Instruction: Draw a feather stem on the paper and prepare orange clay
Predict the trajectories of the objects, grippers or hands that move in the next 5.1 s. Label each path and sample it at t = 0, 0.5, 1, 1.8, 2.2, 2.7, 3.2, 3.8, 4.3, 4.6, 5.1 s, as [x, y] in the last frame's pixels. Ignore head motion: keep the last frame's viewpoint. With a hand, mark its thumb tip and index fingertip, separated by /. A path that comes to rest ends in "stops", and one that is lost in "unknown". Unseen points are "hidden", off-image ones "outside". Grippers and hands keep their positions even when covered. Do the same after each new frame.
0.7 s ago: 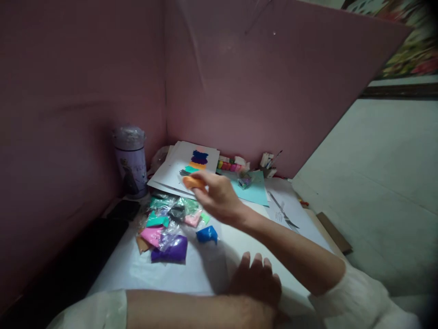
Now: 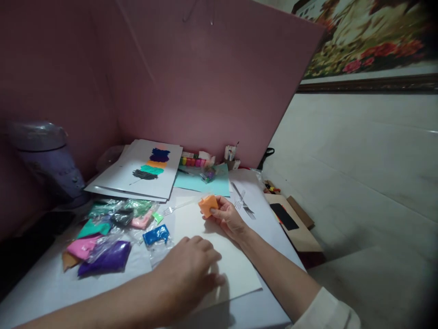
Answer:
orange clay in clear plastic bag: [208, 206] [224, 197] [232, 195] [211, 208] [205, 215] [206, 217] [207, 218] [204, 213] [196, 210] [199, 211] [198, 216]
left hand: [219, 275]/[217, 273] [178, 207]/[180, 210] [201, 239]/[208, 223] [193, 204]/[195, 204] [195, 207]/[194, 212] [197, 212]/[195, 214] [198, 217]/[196, 215] [197, 213]/[192, 220] [199, 223]/[197, 229] [194, 221]/[190, 231] [192, 218]/[192, 226]
right hand: [211, 210]/[211, 202] [227, 200]/[227, 198] [233, 199]/[234, 197] [214, 211]/[214, 206] [208, 216]/[208, 212] [208, 217]/[207, 213] [208, 218]/[207, 213] [210, 213]/[211, 201] [206, 220]/[205, 226] [208, 223]/[208, 230] [207, 224]/[208, 231]

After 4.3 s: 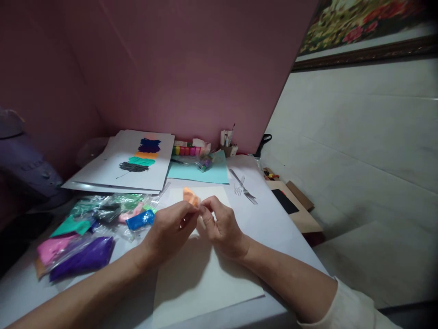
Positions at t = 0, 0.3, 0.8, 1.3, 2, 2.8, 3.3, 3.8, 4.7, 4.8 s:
orange clay in clear plastic bag: [191, 197] [194, 199] [193, 204] [188, 200] [192, 207] [187, 214] stops
left hand: [195, 212]/[194, 219] [189, 211]/[185, 222] [187, 208]/[189, 216] [190, 208]/[188, 213] [191, 197]/[194, 193] [191, 201]/[194, 203] [190, 202]/[194, 203] [192, 204]/[196, 206] [189, 203]/[192, 206] [189, 204]/[192, 206]
right hand: [203, 208]/[202, 214] [206, 211]/[206, 218] [205, 212]/[206, 220] [203, 214]/[190, 202] [203, 209]/[201, 201] [193, 219]/[201, 215] [199, 204]/[198, 202] [201, 202]/[207, 216] [202, 200]/[201, 205] [200, 203]/[200, 205]

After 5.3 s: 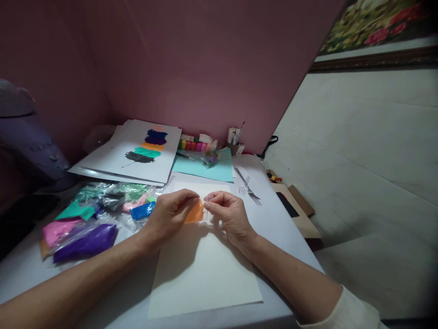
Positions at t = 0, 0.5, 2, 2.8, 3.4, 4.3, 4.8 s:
orange clay in clear plastic bag: [195, 212] [194, 212] [192, 210] [188, 206] [190, 200] stops
left hand: [194, 200]/[199, 203] [195, 200]/[198, 203] [194, 198]/[196, 201] [192, 192]/[192, 195] [200, 200]/[198, 193] [199, 203]/[196, 193] [199, 204]/[196, 195]
right hand: [205, 203]/[211, 206] [204, 203]/[208, 201] [205, 200]/[205, 201] [204, 203]/[200, 209] [205, 205]/[201, 201] [203, 205]/[205, 202] [202, 206]/[209, 203]

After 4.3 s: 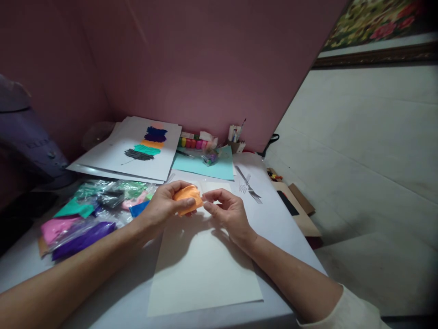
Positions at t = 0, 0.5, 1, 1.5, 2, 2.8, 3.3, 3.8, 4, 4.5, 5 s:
orange clay in clear plastic bag: [189, 199] [189, 200] [188, 200] [190, 202] [189, 208] [189, 211] [191, 202] [190, 205] [189, 207] [190, 212] [191, 204]
left hand: [199, 201]/[197, 191] [199, 202]/[197, 193] [199, 203]/[197, 195] [201, 197]/[201, 195] [199, 194]/[198, 197] [200, 195]/[197, 201] [196, 189]/[195, 190] [198, 190]/[198, 194] [197, 190]/[197, 197] [200, 194]/[198, 201] [193, 191]/[195, 193]
right hand: [203, 204]/[205, 200] [203, 204]/[209, 201] [201, 207]/[203, 209] [202, 207]/[200, 193] [196, 217]/[201, 211] [196, 222]/[199, 214] [200, 210]/[200, 207] [197, 214]/[199, 203] [195, 218]/[194, 199] [193, 227]/[201, 218] [194, 218]/[197, 210]

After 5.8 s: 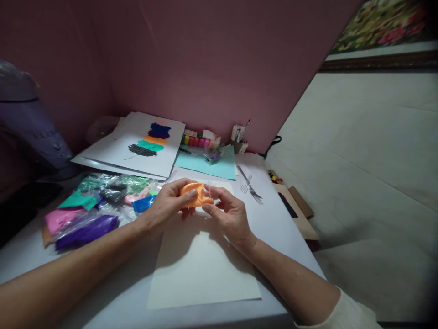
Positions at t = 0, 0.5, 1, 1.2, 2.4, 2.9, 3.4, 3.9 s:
orange clay in clear plastic bag: [197, 195] [195, 197] [194, 202] [193, 203] [192, 206] [192, 206] [193, 200] [193, 197]
left hand: [202, 190]/[205, 191] [202, 191]/[204, 195] [204, 192]/[202, 200] [203, 190]/[201, 200] [202, 192]/[197, 204] [203, 189]/[196, 203] [199, 187]/[194, 197] [198, 184]/[195, 193]
right hand: [203, 203]/[204, 190] [202, 205]/[202, 198] [201, 207]/[203, 202] [200, 208]/[205, 207] [200, 211]/[203, 208] [200, 209]/[199, 206] [202, 207]/[203, 199] [201, 203]/[201, 199]

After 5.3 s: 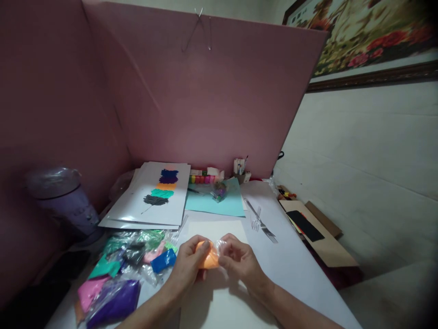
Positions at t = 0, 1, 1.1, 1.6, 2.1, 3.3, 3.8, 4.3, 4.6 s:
orange clay in clear plastic bag: [209, 256] [208, 252] [208, 253] [208, 255] [206, 252] [210, 250] [208, 249] [218, 255] [216, 252]
left hand: [213, 239]/[212, 252] [212, 239]/[213, 247] [211, 238]/[214, 247] [213, 239]/[214, 248] [213, 239]/[211, 245] [211, 237]/[210, 245] [207, 243]/[208, 241] [208, 249]/[215, 246] [208, 248]/[215, 244]
right hand: [218, 259]/[223, 262] [217, 259]/[218, 255] [219, 259]/[217, 255] [220, 260]/[224, 262] [215, 259]/[224, 264] [219, 257]/[224, 260] [217, 263]/[218, 254] [217, 272]/[225, 265] [217, 261]/[219, 258]

